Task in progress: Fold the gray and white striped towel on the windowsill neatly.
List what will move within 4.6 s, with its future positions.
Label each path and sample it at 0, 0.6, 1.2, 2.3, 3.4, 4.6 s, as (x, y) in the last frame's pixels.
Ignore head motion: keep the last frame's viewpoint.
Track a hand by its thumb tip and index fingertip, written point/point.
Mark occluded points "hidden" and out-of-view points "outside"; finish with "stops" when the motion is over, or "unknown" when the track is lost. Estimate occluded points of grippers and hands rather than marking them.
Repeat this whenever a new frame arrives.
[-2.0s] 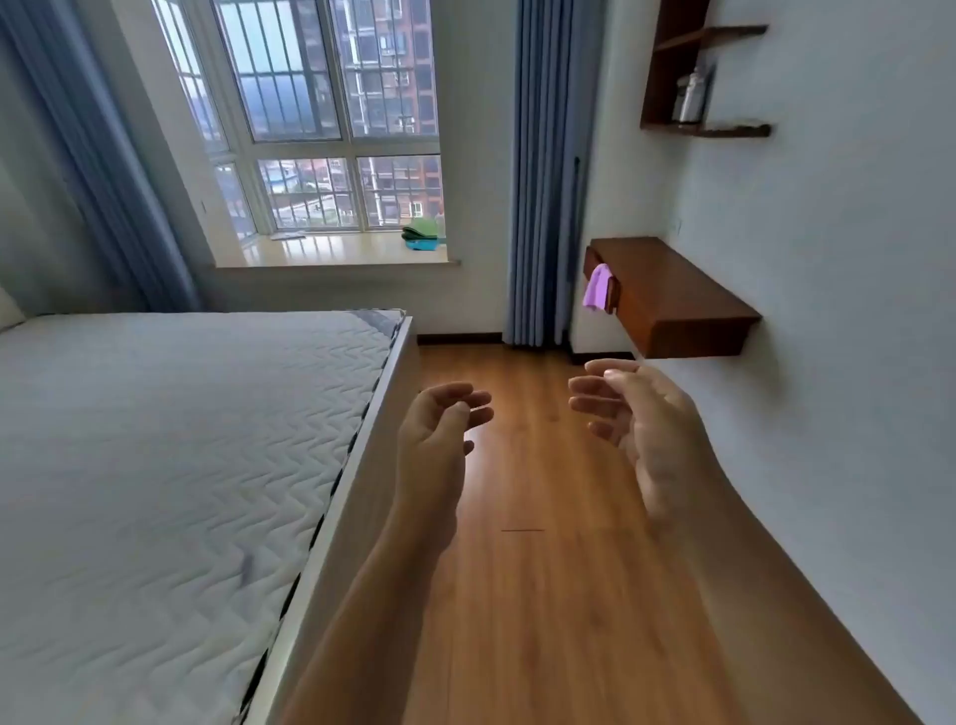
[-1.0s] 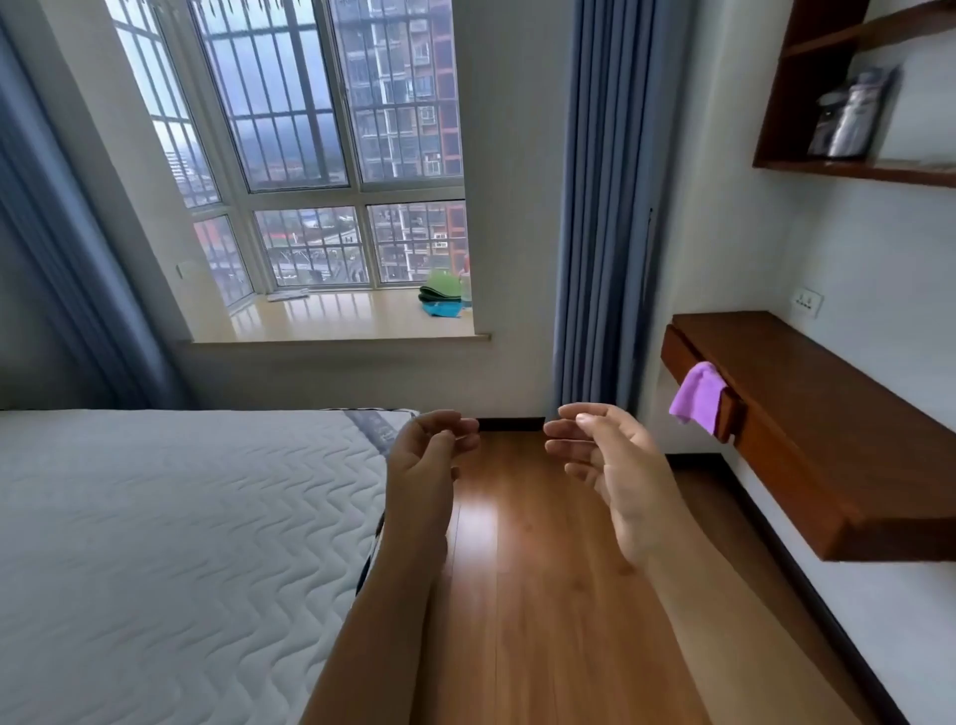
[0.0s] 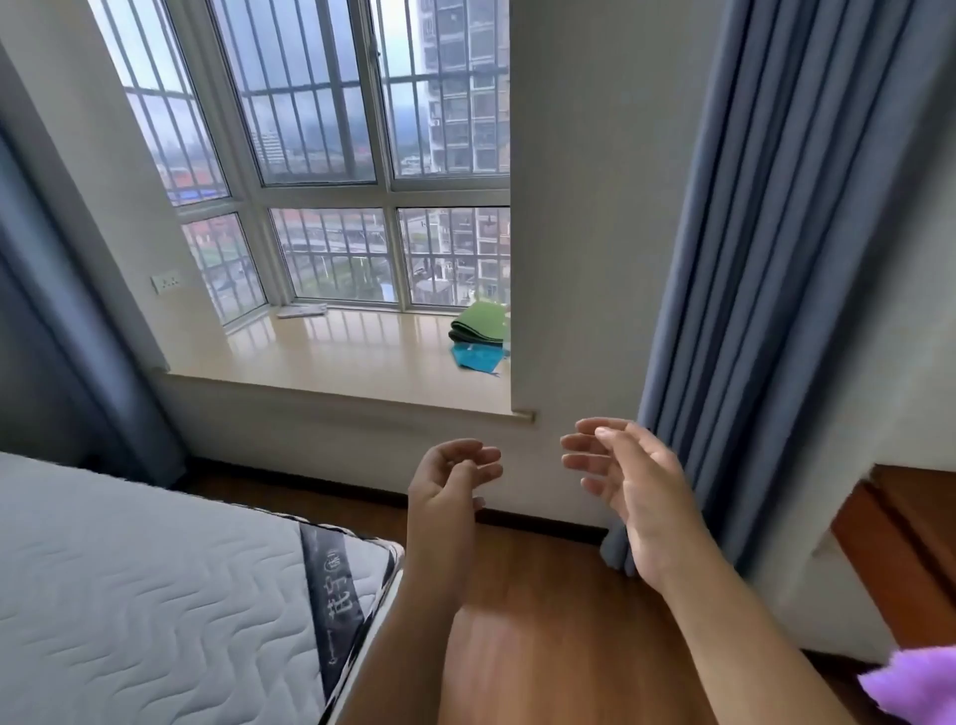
left hand: (469, 459)/(487, 441) (431, 297)/(440, 287) (381, 261)/(387, 252) (228, 231)/(235, 224) (204, 229)/(207, 222) (266, 282)/(269, 279)
right hand: (596, 429)/(573, 427) (482, 279)/(471, 276) (425, 248)/(418, 245) (259, 220)/(253, 217) (240, 220)/(232, 217) (289, 267)/(286, 266)

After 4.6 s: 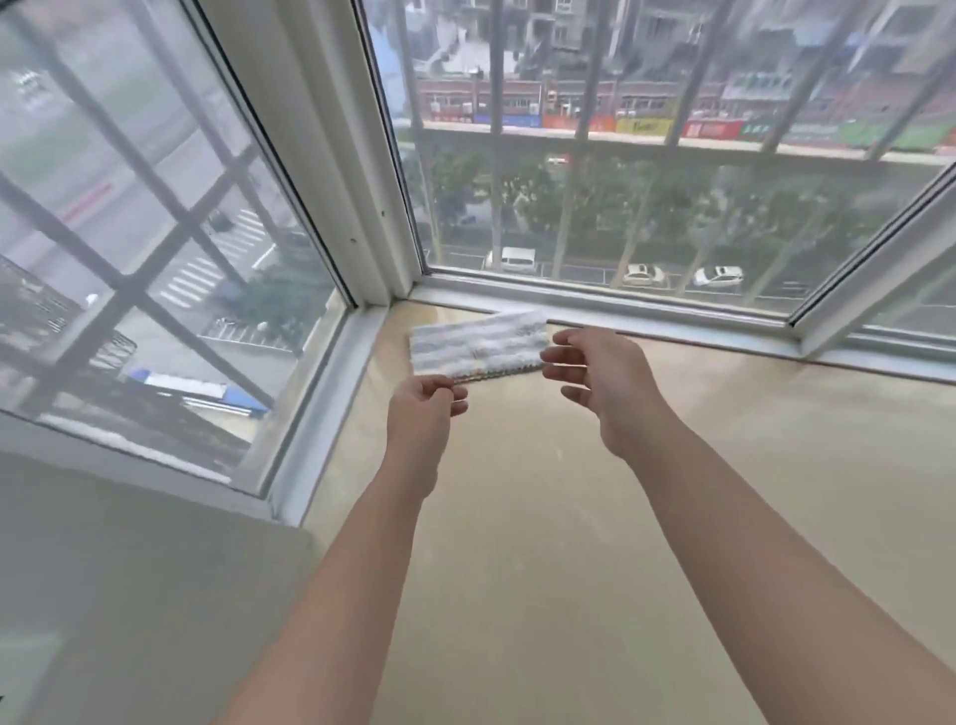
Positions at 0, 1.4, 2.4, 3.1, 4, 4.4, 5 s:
gray and white striped towel: (480, 347) (486, 359) (610, 531) (668, 481) (602, 590) (599, 583) (602, 577)
left hand: (442, 396)/(454, 381) (477, 365)/(476, 367) (598, 477)/(569, 497) (599, 438)/(577, 442) (573, 614)/(559, 613) (591, 572)/(588, 533) (594, 576)/(593, 522)
right hand: (563, 338)/(552, 336) (502, 369)/(499, 364) (685, 488)/(678, 484) (768, 450)/(751, 440) (653, 600)/(669, 634) (591, 582)/(594, 545) (597, 585)/(620, 542)

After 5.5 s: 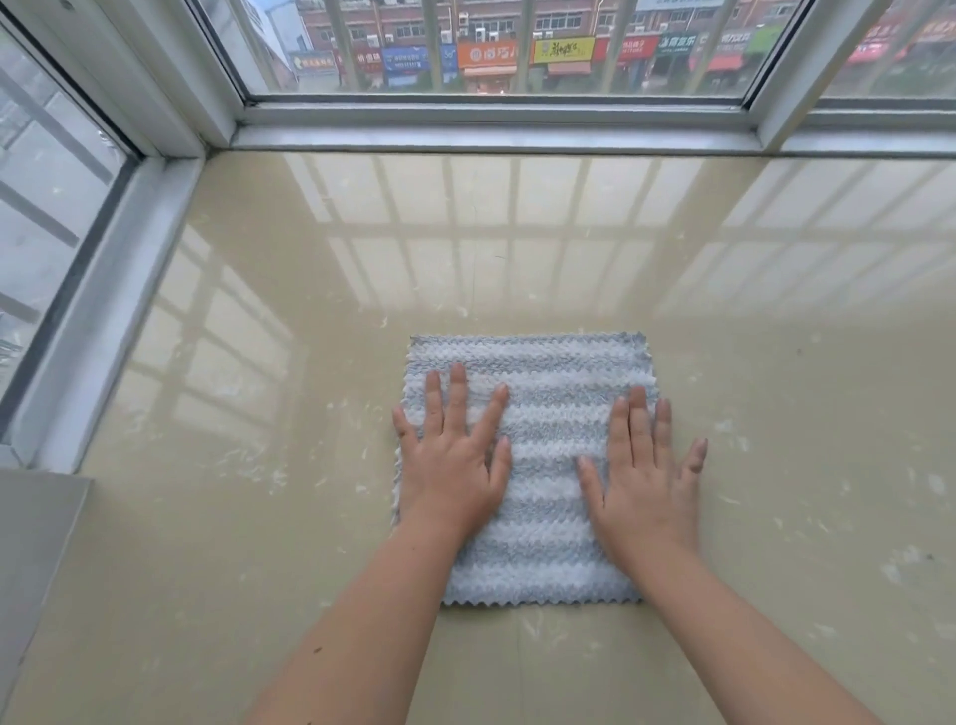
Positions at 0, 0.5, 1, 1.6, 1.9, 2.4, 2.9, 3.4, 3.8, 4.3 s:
left hand: (503, 436)/(495, 372) (501, 432)/(473, 369) (507, 447)/(472, 381) (490, 430)/(472, 377) (495, 430)/(475, 367) (494, 431)/(476, 364) (513, 444)/(479, 371) (523, 519)/(517, 465) (523, 536)/(502, 467) (439, 512)/(422, 456)
right hand: (581, 439)/(621, 402) (489, 379)/(485, 323) (576, 361)/(608, 313) (511, 415)/(520, 373) (584, 419)/(603, 356) (503, 467)/(502, 423) (571, 471)/(594, 411) (536, 503)/(532, 451) (560, 510)/(572, 447) (622, 501)/(650, 424)

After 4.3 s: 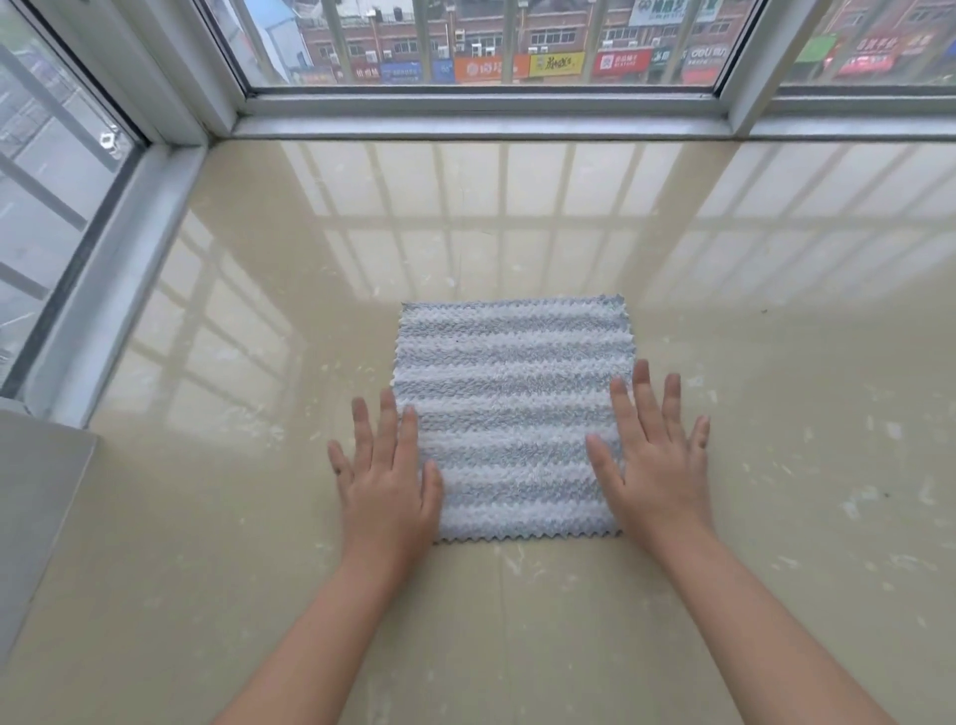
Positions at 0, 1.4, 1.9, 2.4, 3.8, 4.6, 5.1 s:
gray and white striped towel: (518, 411) (518, 411) (518, 411) (518, 411) (529, 156) (531, 478) (530, 487)
left hand: (427, 460)/(411, 413) (498, 334)/(491, 289) (482, 349)/(458, 298) (404, 338)/(395, 307) (351, 190)/(356, 177) (403, 568)/(400, 569) (497, 522)/(497, 472)
right hand: (596, 440)/(623, 373) (506, 329)/(521, 279) (533, 341)/(561, 287) (604, 326)/(620, 290) (708, 179)/(709, 161) (693, 571)/(696, 580) (513, 513)/(507, 468)

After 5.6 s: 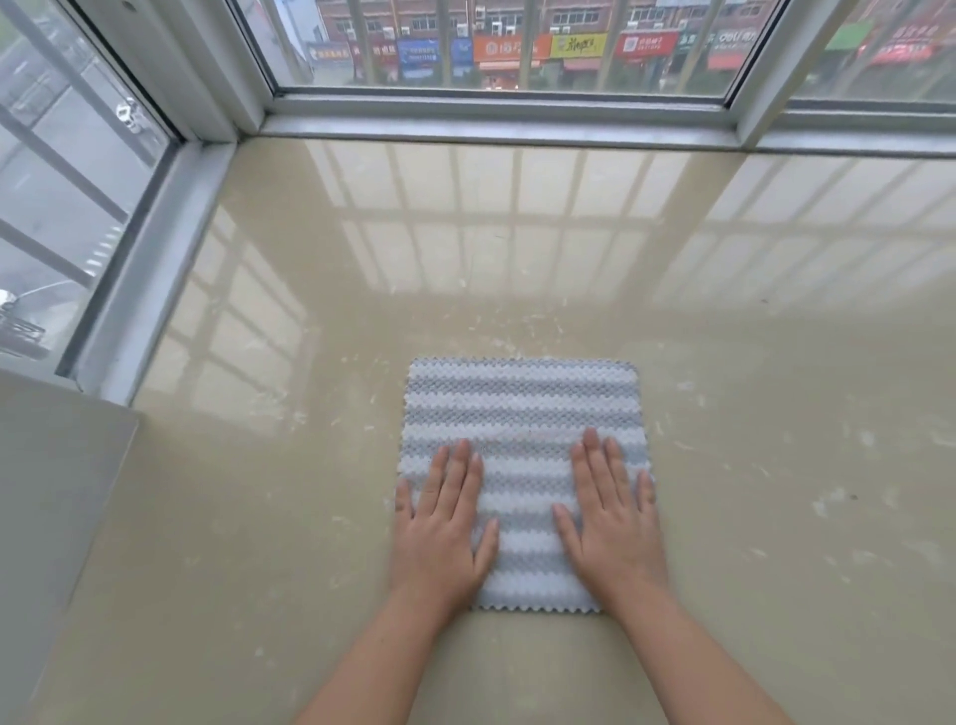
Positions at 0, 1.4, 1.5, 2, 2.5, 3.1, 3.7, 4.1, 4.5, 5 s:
left hand: (490, 515)/(472, 451) (433, 383)/(396, 338) (475, 374)/(458, 315) (512, 383)/(500, 331) (437, 390)/(420, 336) (495, 533)/(491, 520) (503, 613)/(504, 615) (497, 621)/(484, 582) (433, 550)/(433, 556) (436, 463)/(425, 478)
right hand: (559, 490)/(580, 438) (611, 385)/(651, 341) (580, 359)/(620, 317) (530, 368)/(553, 324) (596, 369)/(627, 326) (565, 504)/(560, 502) (547, 629)/(540, 600) (601, 591)/(583, 582) (647, 544)/(641, 539) (634, 455)/(656, 475)

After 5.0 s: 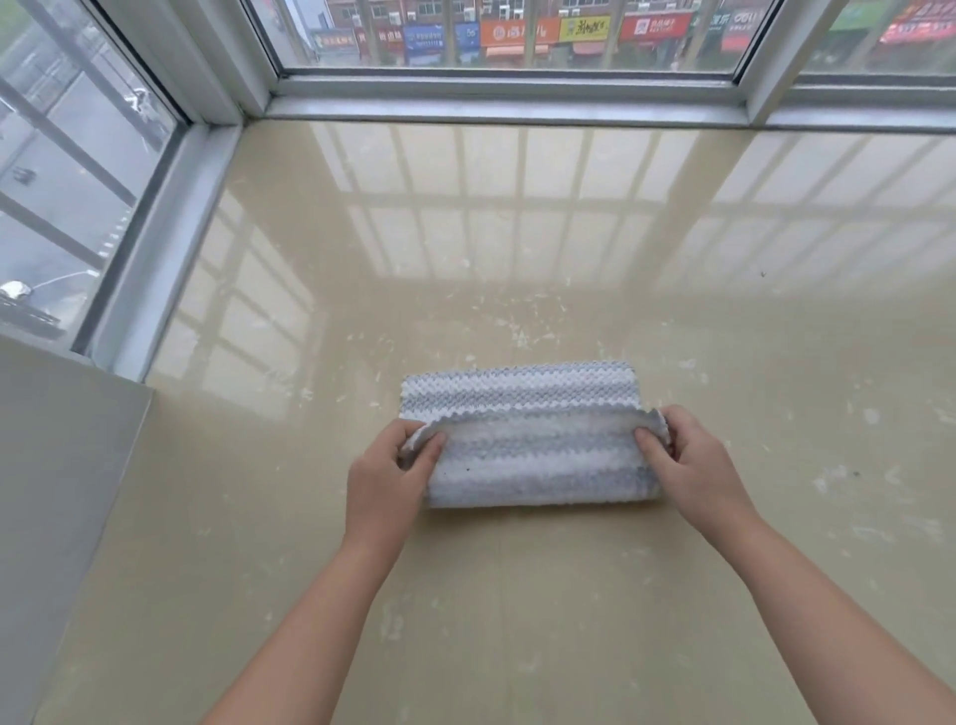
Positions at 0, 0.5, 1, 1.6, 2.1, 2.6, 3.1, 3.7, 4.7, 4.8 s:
gray and white striped towel: (529, 441) (529, 424) (522, 422) (527, 421) (521, 429) (514, 436) stops
left hand: (440, 438)/(429, 451) (437, 381)/(419, 407) (413, 392)/(411, 405) (411, 400)/(398, 404) (404, 438)/(394, 423) (396, 453)/(389, 437) (438, 428)/(441, 403) (523, 461)/(503, 401) (516, 437)/(511, 397) (517, 433)/(509, 392)
right hand: (635, 431)/(657, 450) (619, 371)/(631, 390) (622, 362)/(636, 384) (644, 360)/(637, 369) (642, 381)/(636, 379) (635, 381)/(636, 389) (607, 391)/(618, 365) (528, 431)/(542, 383) (526, 420)/(523, 377) (530, 416)/(533, 373)

